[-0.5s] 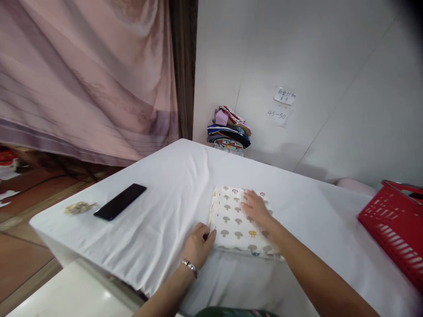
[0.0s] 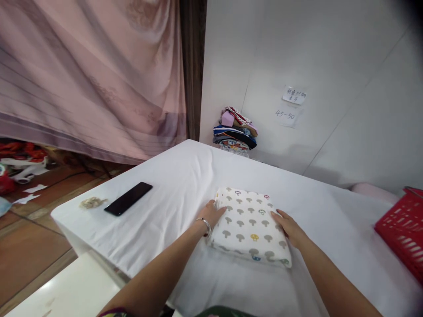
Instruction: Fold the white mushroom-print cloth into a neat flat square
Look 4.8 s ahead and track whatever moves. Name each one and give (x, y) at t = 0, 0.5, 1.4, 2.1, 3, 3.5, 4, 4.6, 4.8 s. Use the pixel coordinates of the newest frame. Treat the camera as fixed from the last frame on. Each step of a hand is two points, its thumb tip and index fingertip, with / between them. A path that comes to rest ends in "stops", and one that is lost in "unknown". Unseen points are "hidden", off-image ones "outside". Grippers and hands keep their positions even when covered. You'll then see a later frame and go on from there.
white mushroom-print cloth: (249, 223) (249, 219) (259, 208) (246, 212) (246, 218) (249, 217) stops
left hand: (224, 208)/(215, 202) (223, 207)/(212, 198) (233, 185)/(231, 181) (216, 227)/(227, 222) (228, 241)/(235, 232) (225, 237)/(238, 224) (252, 235)/(261, 232) (271, 239)/(275, 240) (275, 245)/(279, 246)
right hand: (271, 211)/(276, 209) (269, 199)/(267, 188) (290, 196)/(287, 184) (278, 239)/(271, 231) (274, 246)/(268, 233) (282, 249)/(276, 234) (286, 248)/(280, 232) (290, 246)/(283, 235) (290, 245)/(283, 235)

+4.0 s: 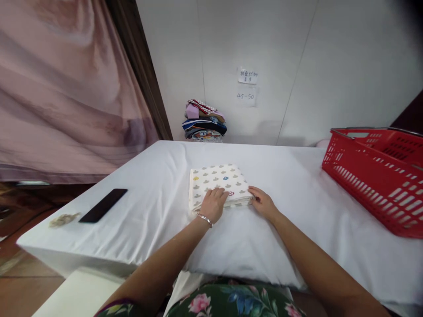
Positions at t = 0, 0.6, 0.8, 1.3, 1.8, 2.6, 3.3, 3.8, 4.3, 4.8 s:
left hand: (222, 199)/(230, 195) (237, 197)/(241, 197) (242, 200)/(246, 200) (245, 194)/(247, 195) (243, 193)/(246, 194) (247, 194)/(247, 195) stops
right hand: (253, 200)/(247, 190) (255, 198)/(250, 192) (255, 197)/(250, 192) (254, 196)/(250, 192) (254, 197)/(254, 196) (254, 196)/(251, 193) stops

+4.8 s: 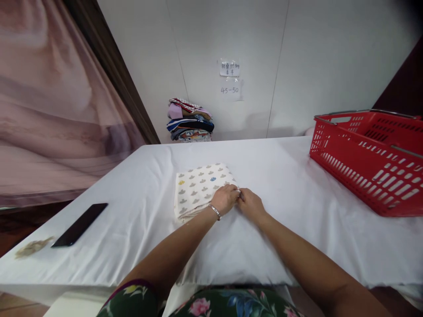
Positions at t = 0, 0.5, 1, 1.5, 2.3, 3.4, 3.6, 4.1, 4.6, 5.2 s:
left hand: (236, 196)/(238, 196) (225, 195)/(227, 189) (228, 195)/(232, 197) (234, 195)/(236, 196) (234, 199)/(240, 198) (194, 211)/(199, 203) (197, 212)/(200, 203) (200, 214)/(202, 203) (203, 206)/(206, 203) (200, 203)/(205, 199)
right hand: (240, 198)/(237, 193) (238, 198)/(238, 192) (239, 198)/(238, 193) (239, 198)/(238, 193) (238, 198)/(238, 193) (243, 199)/(239, 191) (247, 199)/(242, 190) (241, 201)/(235, 193) (232, 197)/(226, 198) (232, 193)/(227, 194)

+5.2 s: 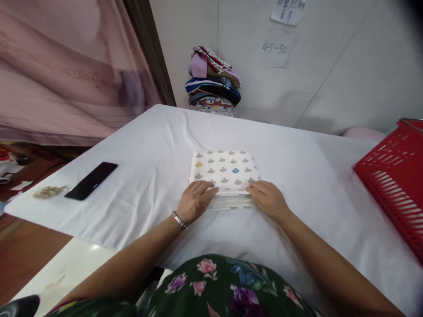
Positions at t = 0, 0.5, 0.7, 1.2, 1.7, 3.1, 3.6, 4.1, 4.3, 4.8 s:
left hand: (213, 195)/(219, 192) (214, 201)/(220, 197) (215, 208)/(221, 198) (216, 203)/(217, 199) (216, 198)/(218, 196) (230, 203)/(230, 201) (232, 199)/(234, 198) (231, 199)/(234, 199) (231, 201)/(234, 201) (227, 178)/(226, 167)
right hand: (252, 194)/(245, 192) (251, 199)/(242, 195) (254, 203)/(242, 196) (254, 201)/(244, 196) (253, 201)/(246, 197) (257, 200)/(246, 196) (251, 208)/(246, 206) (242, 203)/(239, 199) (240, 199)/(237, 196) (239, 204)/(237, 204)

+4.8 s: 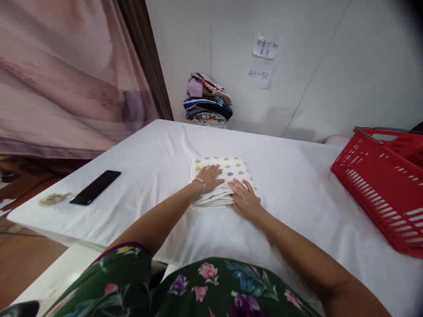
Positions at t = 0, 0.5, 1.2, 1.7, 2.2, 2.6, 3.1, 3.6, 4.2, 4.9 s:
right hand: (235, 201)/(232, 201) (234, 203)/(231, 203) (221, 206)/(220, 209) (211, 207)/(210, 208) (239, 208)/(239, 203) (245, 208)/(243, 206) (264, 210)/(258, 205) (263, 204)/(258, 199) (263, 205)/(258, 199) (263, 208)/(257, 195)

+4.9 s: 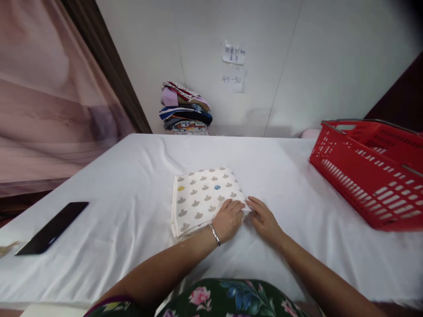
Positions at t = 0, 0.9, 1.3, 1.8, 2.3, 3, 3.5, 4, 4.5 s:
left hand: (243, 216)/(245, 216) (199, 217)/(197, 202) (175, 199)/(173, 195) (176, 196)/(173, 203) (175, 196)/(173, 204) (175, 200)/(175, 205) (174, 202)/(174, 209) (171, 207)/(172, 205) (179, 203)/(172, 202)
right hand: (253, 214)/(245, 201) (221, 226)/(215, 202) (231, 198)/(228, 189) (229, 191)/(230, 182) (188, 180)/(186, 176) (167, 184)/(174, 186) (169, 194)/(169, 186) (174, 226)/(171, 209) (168, 269)/(156, 246)

